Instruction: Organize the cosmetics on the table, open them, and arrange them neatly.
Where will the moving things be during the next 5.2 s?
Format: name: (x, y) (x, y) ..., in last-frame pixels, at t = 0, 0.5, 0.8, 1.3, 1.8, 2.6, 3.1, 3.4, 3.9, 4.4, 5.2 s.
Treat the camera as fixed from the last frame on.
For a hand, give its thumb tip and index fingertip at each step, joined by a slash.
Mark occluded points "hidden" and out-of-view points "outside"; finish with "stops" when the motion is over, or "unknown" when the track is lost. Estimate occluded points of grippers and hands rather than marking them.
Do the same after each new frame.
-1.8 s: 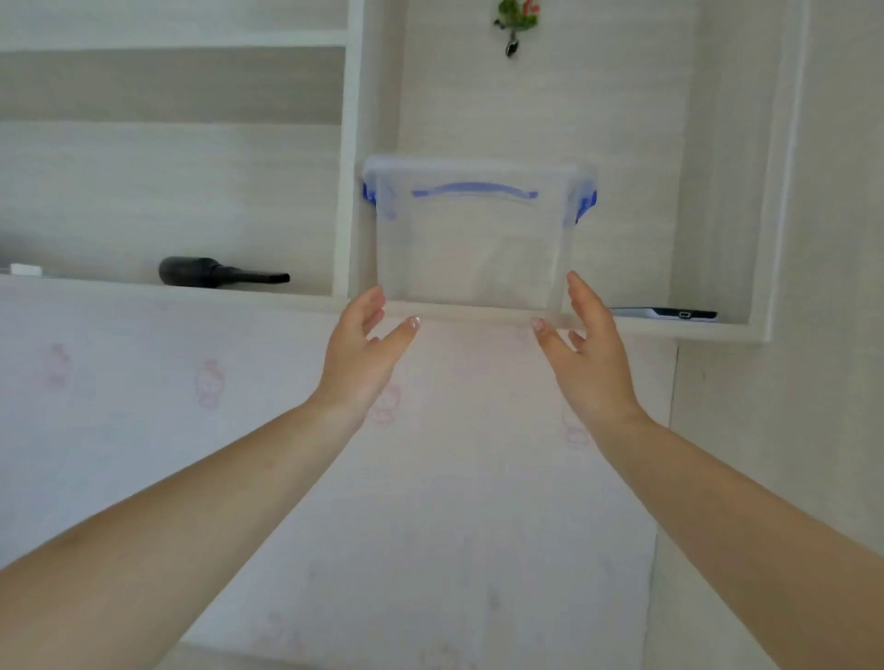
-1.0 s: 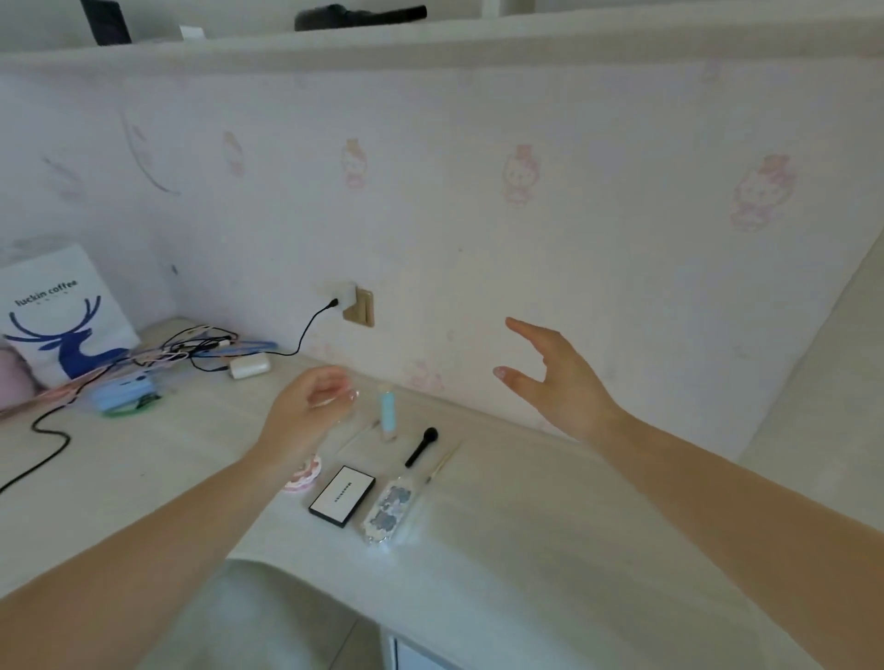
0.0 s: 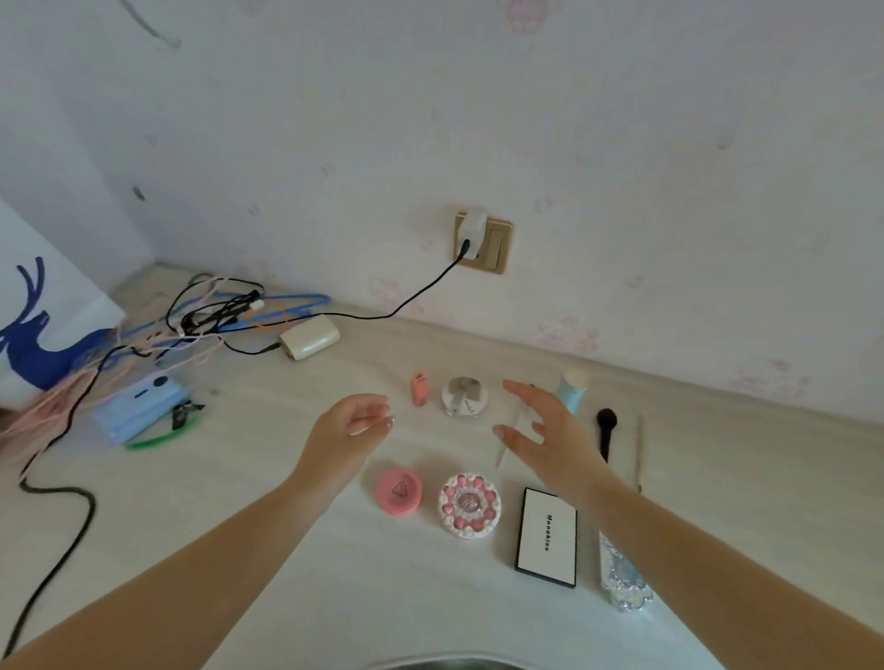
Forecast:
coral lip tint bottle: (420, 395) (420, 395) (420, 395) (420, 395) (421, 392) (382, 408) (358, 423) (360, 426) (357, 428) (366, 387) (367, 383)
coral lip tint cap with applicator: (420, 380) (420, 380) (420, 380) (420, 380) (420, 374) (402, 405) (380, 422) (380, 421) (403, 408) (399, 380) (388, 388)
left hand: (389, 422)/(390, 402) (418, 434)/(419, 417) (400, 486)/(399, 467) (387, 453)/(382, 424) (426, 398)/(419, 394) (389, 416)/(392, 407) (355, 438)/(371, 419) (358, 434)/(368, 420) (354, 428)/(358, 432) (369, 388)/(364, 386) (372, 385)/(353, 361)
right hand: (493, 428)/(496, 379) (485, 443)/(490, 405) (477, 498)/(487, 457) (424, 466)/(438, 419) (410, 379)/(419, 353) (386, 397)/(408, 399) (365, 409)/(382, 419) (380, 426)/(374, 400) (410, 405)/(403, 404) (394, 386)/(404, 376) (395, 389)/(411, 359)

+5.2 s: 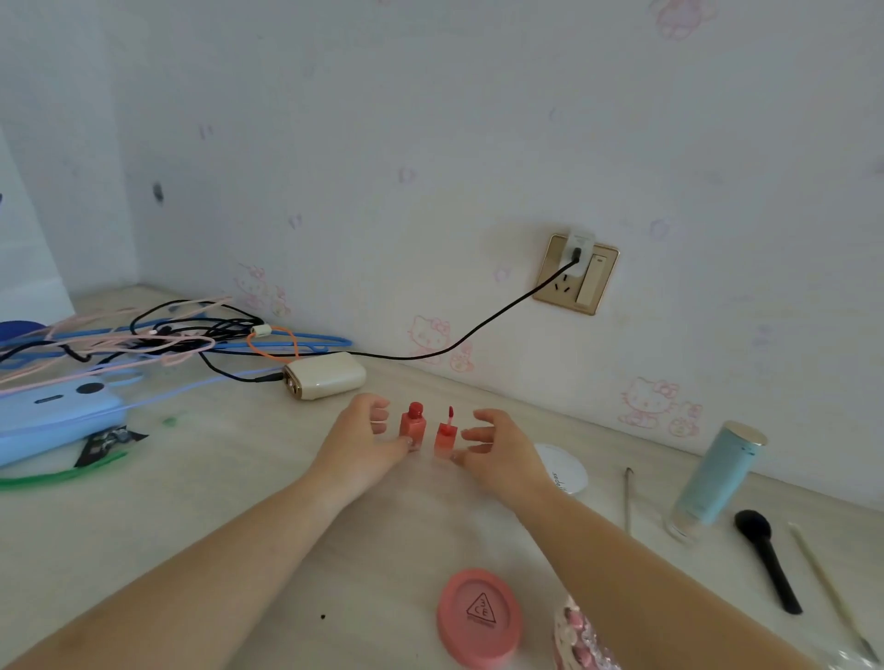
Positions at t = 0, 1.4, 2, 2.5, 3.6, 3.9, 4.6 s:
round silver cushion compact: (559, 470) (573, 459) (632, 460) (635, 453) (568, 452) (587, 462) (554, 466)
left hand: (416, 438)/(389, 403) (534, 466)/(556, 439) (585, 432)/(628, 444) (611, 441)/(623, 421) (587, 453)/(564, 427) (545, 435)/(572, 437) (510, 473)/(523, 465)
right hand: (450, 447)/(470, 411) (551, 469)/(566, 425) (608, 486)/(606, 392) (625, 464)/(626, 473) (584, 446)/(583, 445) (642, 384)/(618, 373) (629, 409)/(603, 406)

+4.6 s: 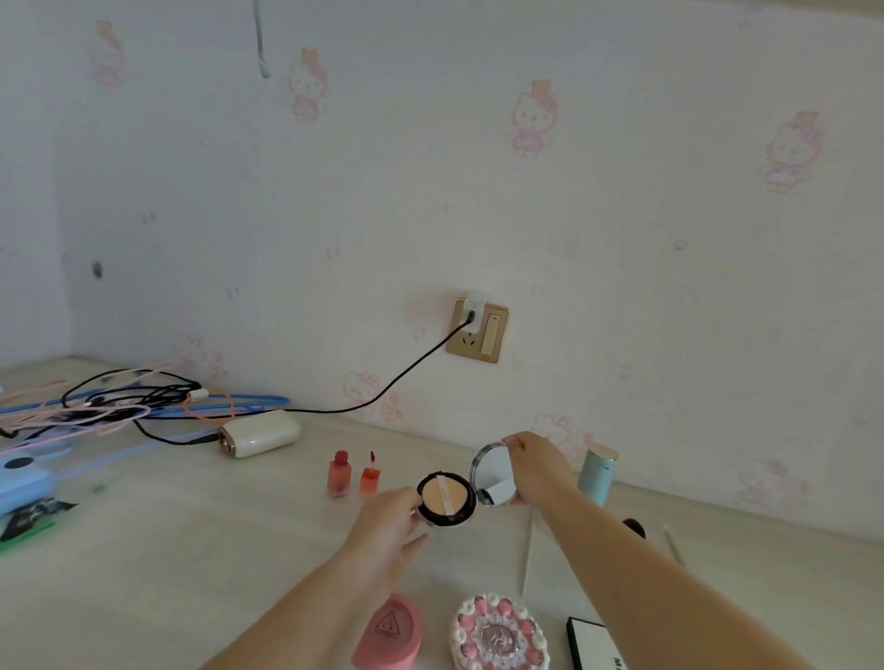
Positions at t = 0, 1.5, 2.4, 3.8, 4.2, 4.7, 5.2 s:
thin pale pink eyeshadow brush: (529, 553) (529, 553) (551, 514) outside outside outside outside
black powder brush: (634, 528) (634, 528) (638, 557) (376, 663) outside outside outside
left hand: (419, 504)/(429, 496) (490, 493)/(496, 483) (517, 523)/(522, 505) outside outside outside outside
right hand: (518, 440)/(502, 440) (563, 516)/(558, 530) (639, 556)/(642, 534) (395, 653)/(398, 650) outside outside/(310, 669) outside/(345, 633)

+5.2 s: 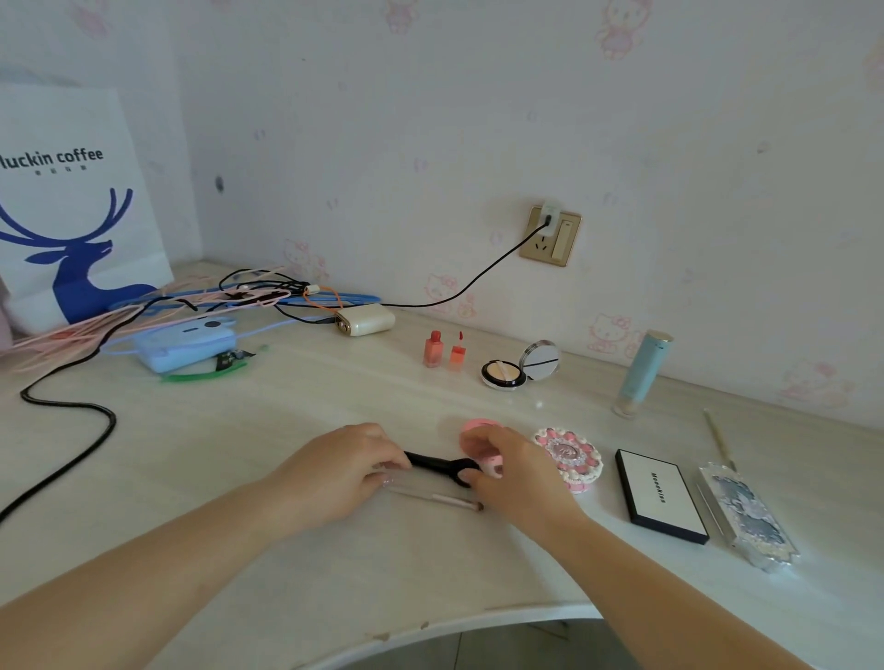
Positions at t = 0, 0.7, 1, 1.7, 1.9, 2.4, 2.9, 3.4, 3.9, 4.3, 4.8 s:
light blue foundation pump bottle: (635, 385) (635, 385) (635, 385) (631, 374) (631, 366) (609, 364) (598, 366) (600, 363) stops
light blue bottle cap with gold top: (652, 349) (652, 349) (652, 349) (651, 341) (649, 331) (665, 305) (631, 387) (622, 389) stops
left hand: (391, 471)/(415, 459) (568, 408)/(586, 396) (645, 394)/(626, 348) (642, 368)/(636, 357) (642, 356)/(637, 348) (619, 364)/(606, 355) (608, 369)/(596, 357) (612, 367)/(595, 354) (651, 369)/(644, 351) (712, 430)/(702, 417) (722, 432)/(720, 416)
right hand: (462, 470)/(460, 433) (632, 407)/(642, 376) (665, 375)/(684, 350) (628, 353)/(651, 342) (629, 343)/(648, 331) (660, 318)/(664, 302) (630, 389)/(629, 362) (615, 397)/(625, 361) (725, 383)/(735, 363) (755, 438)/(736, 424) (726, 435)/(717, 422)

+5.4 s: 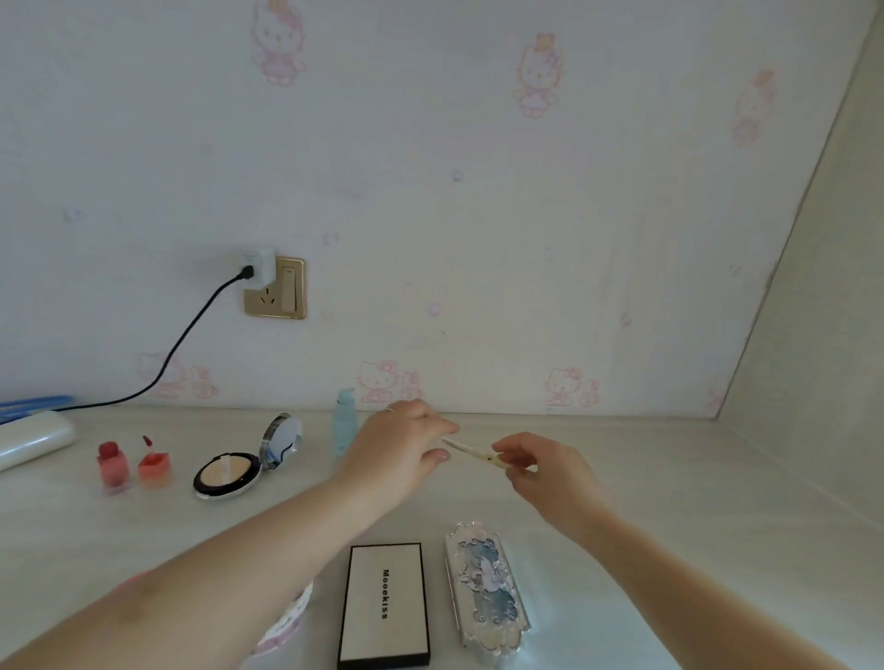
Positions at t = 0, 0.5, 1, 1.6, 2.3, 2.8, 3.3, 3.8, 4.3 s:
slim yellow makeup pencil: (477, 453) (449, 492) (415, 502) (398, 541) outside outside outside outside outside
small clear pencil cap: hidden (412, 484) (375, 494) (58, 605) outside outside outside outside outside
left hand: (451, 446)/(460, 419) (438, 499)/(430, 479) (401, 515)/(388, 501) (90, 619)/(75, 618) outside outside outside outside (119, 613)/(143, 554)
right hand: (513, 469)/(489, 448) (460, 496)/(447, 472) (429, 499)/(413, 484) (399, 545)/(385, 537) outside outside outside outside/(105, 626) (100, 646)/(127, 598)

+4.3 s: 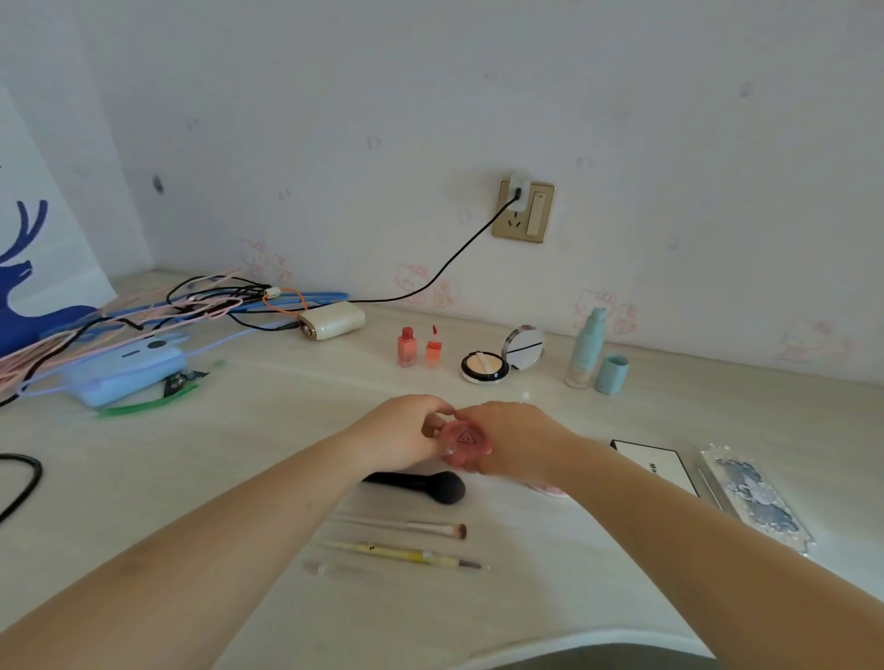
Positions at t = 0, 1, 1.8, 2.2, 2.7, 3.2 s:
round pink blush compact: (466, 442) (425, 363) (413, 372) (415, 382) (409, 400) (406, 396)
left hand: (459, 442)/(456, 409) (427, 344)/(439, 342) (423, 389)/(403, 361) (417, 406)/(398, 376) (407, 415)/(388, 390) (415, 403)/(393, 356)
right hand: (453, 459)/(455, 435) (437, 360)/(448, 359) (464, 339)/(449, 353) (461, 353)/(444, 362) (447, 371)/(436, 379) (494, 353)/(481, 347)

